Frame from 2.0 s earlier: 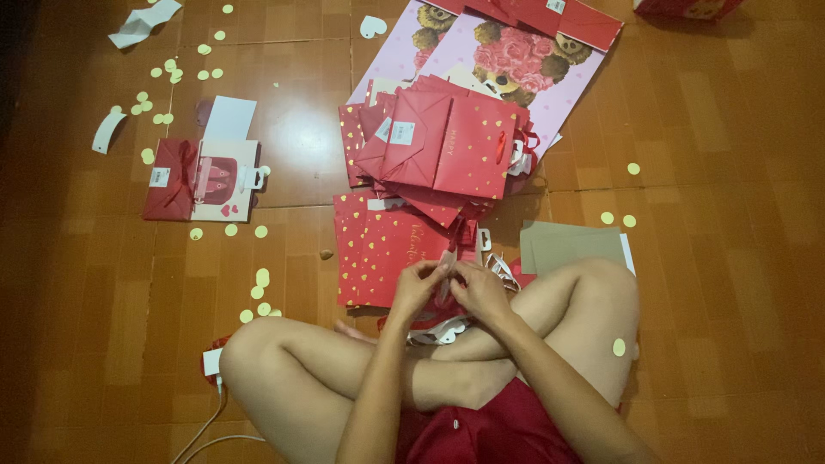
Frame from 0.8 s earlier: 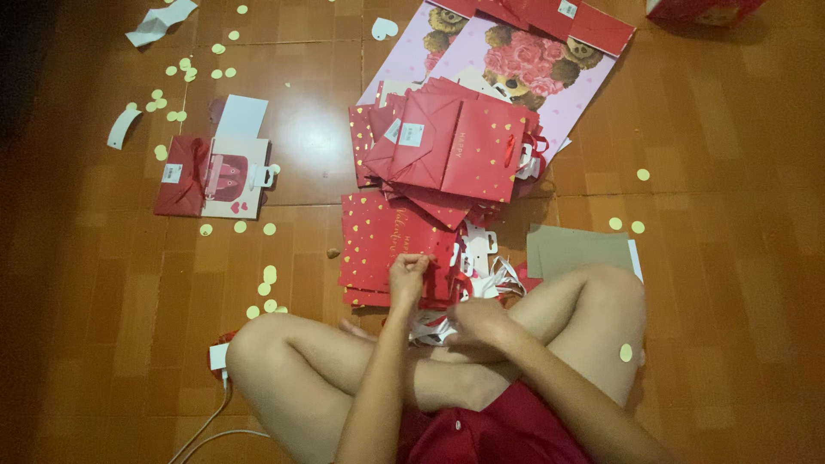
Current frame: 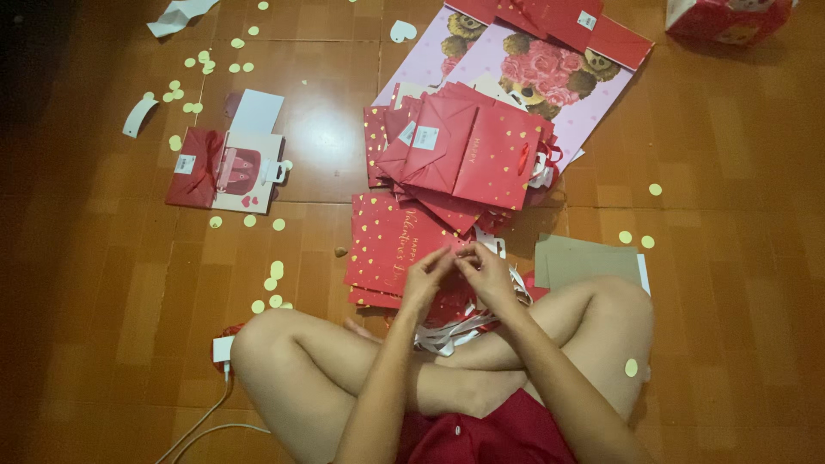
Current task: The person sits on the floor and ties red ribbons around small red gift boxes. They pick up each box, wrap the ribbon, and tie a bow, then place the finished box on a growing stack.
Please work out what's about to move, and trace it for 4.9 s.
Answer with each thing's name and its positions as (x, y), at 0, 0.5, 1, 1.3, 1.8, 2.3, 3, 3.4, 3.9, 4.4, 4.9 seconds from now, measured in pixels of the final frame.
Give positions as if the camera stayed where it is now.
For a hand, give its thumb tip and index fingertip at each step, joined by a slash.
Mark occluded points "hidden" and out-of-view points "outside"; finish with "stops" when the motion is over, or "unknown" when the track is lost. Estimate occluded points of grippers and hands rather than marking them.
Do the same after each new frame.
stack of red gift bags: (458, 155) (458, 155) (459, 148) (459, 128) stops
red ribbon handle: hidden hidden hidden hidden hidden (447, 264) (447, 254) (451, 253) (436, 251) (432, 258) (416, 259)
left hand: (448, 259)/(449, 248) (450, 263)/(453, 252) (450, 255)/(453, 246) (447, 238)/(451, 229) (448, 248)/(450, 239) (444, 247)/(439, 237) (448, 255)/(445, 250) (445, 247)/(445, 243) (393, 228)/(396, 224) (403, 230)/(406, 230) (373, 236)/(370, 240)
right hand: (460, 259)/(459, 251) (463, 271)/(453, 261) (472, 185)/(449, 198) (488, 159)/(467, 164) (455, 252)/(447, 246) (453, 251)/(448, 249) (454, 249)/(450, 238) (458, 259)/(454, 248) (463, 248)/(472, 223) (461, 247)/(468, 234) (464, 245)/(469, 239)

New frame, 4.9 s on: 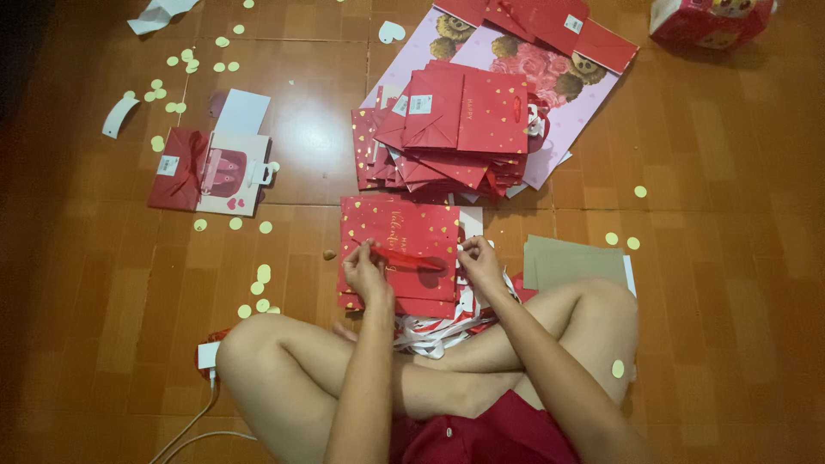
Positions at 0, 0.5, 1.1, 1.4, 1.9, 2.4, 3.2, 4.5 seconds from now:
red Valentine gift bag with gold hearts: (400, 253) (401, 251) (402, 250) (401, 249) (399, 251) (395, 260) (399, 262) (419, 274)
red ribbon handle: (406, 260) (407, 260) (418, 260) (435, 264) (443, 257) hidden hidden (452, 301)
left hand: (362, 238)/(359, 242) (361, 239)/(358, 245) (393, 239)/(388, 244) (424, 246)/(419, 247) (436, 247)/(434, 241) (441, 254)/(438, 253) (442, 251)/(432, 254) (432, 248)/(417, 254)
right hand: (454, 246)/(458, 240) (456, 246)/(461, 235) (439, 261)/(459, 248) (444, 257)/(458, 246) (450, 257)/(456, 229) (460, 260)/(445, 243) (460, 243)/(455, 242) (478, 285)/(465, 274)

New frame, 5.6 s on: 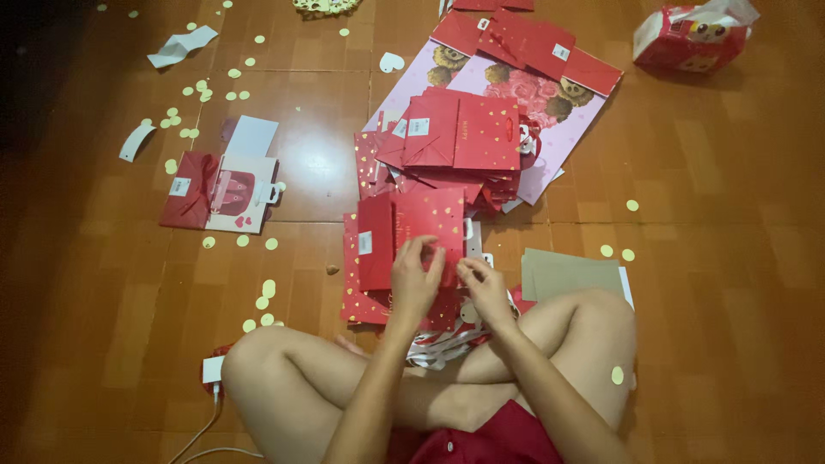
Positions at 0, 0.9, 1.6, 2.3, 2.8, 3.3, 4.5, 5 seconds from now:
red Valentine gift bag with gold hearts: (411, 240) (395, 253) (398, 254) (398, 255) (398, 255) (398, 259) (406, 263) (404, 265)
white ribbon handle: hidden hidden (489, 267) (442, 278) (445, 274) (450, 274) (433, 254) (434, 285)
left hand: (446, 250)/(433, 239) (425, 265)/(423, 266) (432, 267)/(428, 268) (432, 272)/(432, 262) (438, 274)/(436, 263) (440, 272)/(436, 263) (405, 230)/(405, 230) (427, 242)/(429, 230)
right hand: (461, 268)/(457, 264) (488, 275)/(486, 272) (479, 268)/(481, 266) (445, 276)/(445, 271) (449, 274)/(451, 272) (450, 276)/(449, 269) (459, 274)/(462, 251) (462, 264)/(465, 247)

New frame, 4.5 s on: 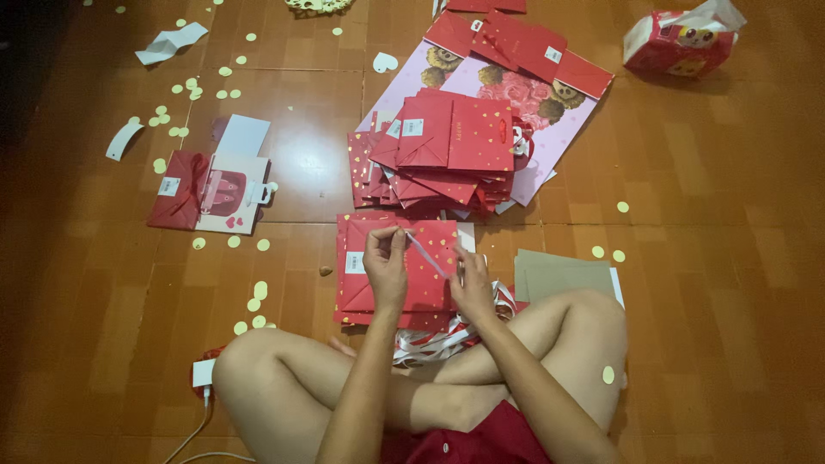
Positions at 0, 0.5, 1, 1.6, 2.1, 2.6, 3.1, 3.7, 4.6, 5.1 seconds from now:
red Valentine gift bag with gold hearts: (400, 264) (398, 266) (393, 272) (390, 283) (388, 281) (388, 280) (387, 281) (387, 277) (406, 271) (417, 272)
white ribbon handle: (427, 255) (427, 286) (431, 292) (428, 306) (430, 275) (444, 263) (445, 282) (444, 277) (433, 271) (430, 263)
left hand: (398, 231)/(399, 231) (420, 243)/(422, 231) (430, 261)/(430, 256) (433, 270)/(432, 266) (441, 273)/(425, 267) (429, 268)/(426, 269) (431, 269)/(427, 269) (430, 266)/(423, 265) (417, 249)/(407, 250) (420, 252)/(411, 252)
right hand: (452, 275)/(455, 252) (455, 264)/(458, 248) (445, 275)/(448, 250) (443, 269)/(438, 259) (444, 278)/(441, 270) (470, 251)/(468, 251) (457, 270)/(455, 275) (448, 293)/(444, 262) (460, 281)/(443, 272) (441, 298)/(434, 292)

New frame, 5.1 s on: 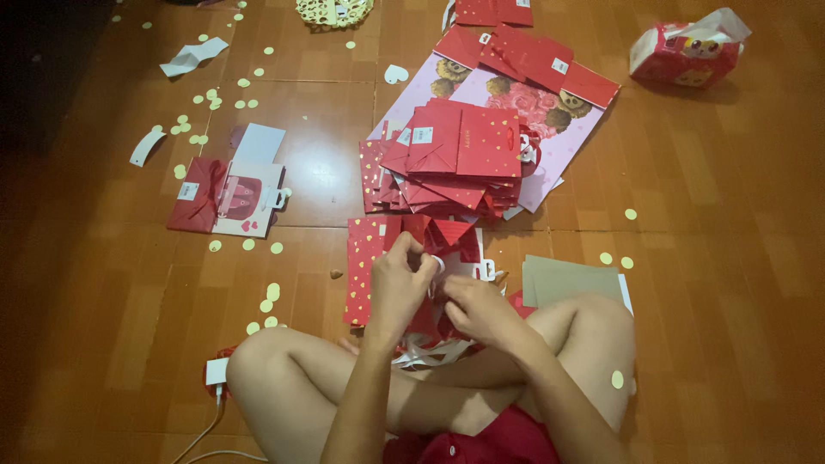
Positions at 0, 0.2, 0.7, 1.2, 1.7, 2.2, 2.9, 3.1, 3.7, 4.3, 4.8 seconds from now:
red Valentine gift bag with gold hearts: (425, 276) (419, 273) (420, 259) (481, 141) (472, 156) stops
red Valentine gift bag with gold hearts: hidden hidden (390, 283) (390, 283) (407, 273) (393, 266) (402, 271) (401, 272) (402, 273) (407, 270) (408, 269)
white ribbon handle: (438, 267) (436, 264) (453, 245) (535, 144) (521, 160) stops
white ribbon handle: hidden hidden hidden hidden (494, 288) (498, 278) (459, 296) (453, 295) (452, 291) (437, 277) (416, 269)
left hand: (429, 255)/(420, 255) (425, 251)/(416, 255) (418, 246)/(416, 237) (425, 273)/(423, 265) (468, 315)/(434, 266) (438, 296)/(424, 285) (432, 286)/(433, 282) (434, 286)/(436, 283) (441, 290)/(441, 284) (428, 272)/(430, 271) (378, 259)/(382, 252)
right hand: (449, 302)/(442, 295) (461, 296)/(481, 251) (471, 270)/(478, 238) (534, 177)/(561, 152) (491, 257)/(490, 254) (496, 260)/(496, 259) (447, 283)/(445, 279) (445, 290)/(447, 283) (447, 290)/(448, 283) (450, 286)/(446, 274) (453, 288)/(445, 281)

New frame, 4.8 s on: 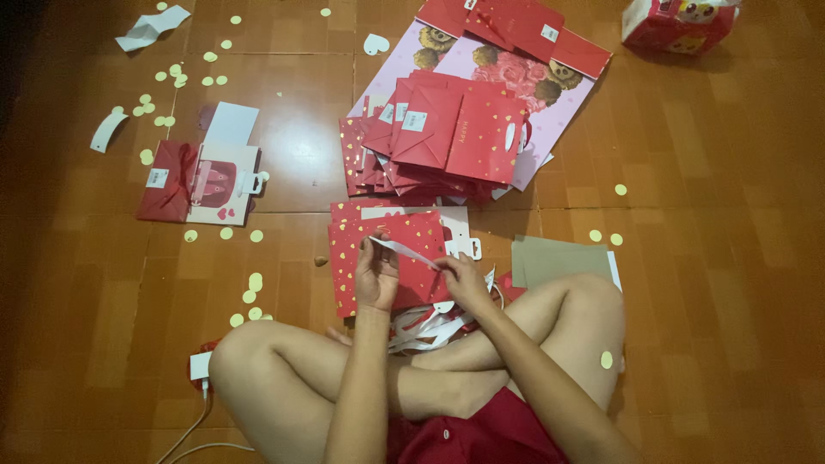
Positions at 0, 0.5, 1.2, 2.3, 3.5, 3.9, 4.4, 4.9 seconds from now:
red Valentine gift bag with gold hearts: (389, 264) (388, 261) (385, 268) (390, 280) (392, 279) (384, 270) (395, 243) (409, 243)
white ribbon handle: (405, 251) (410, 272) (425, 287) (431, 301) (451, 276) (432, 274) (420, 255) hidden
left hand: (365, 242)/(369, 235) (370, 241)/(371, 233) (417, 254)/(416, 251) (428, 261)/(423, 258) (426, 264)/(421, 274) (419, 259)/(413, 273) (410, 251)/(403, 265) (416, 254)/(408, 244)
right hand: (443, 270)/(434, 263) (446, 267)/(438, 249) (445, 272)/(440, 255) (452, 257)/(441, 254) (478, 239)/(472, 249) (441, 281)/(429, 268) (428, 278)/(421, 249) (452, 279)/(441, 269)

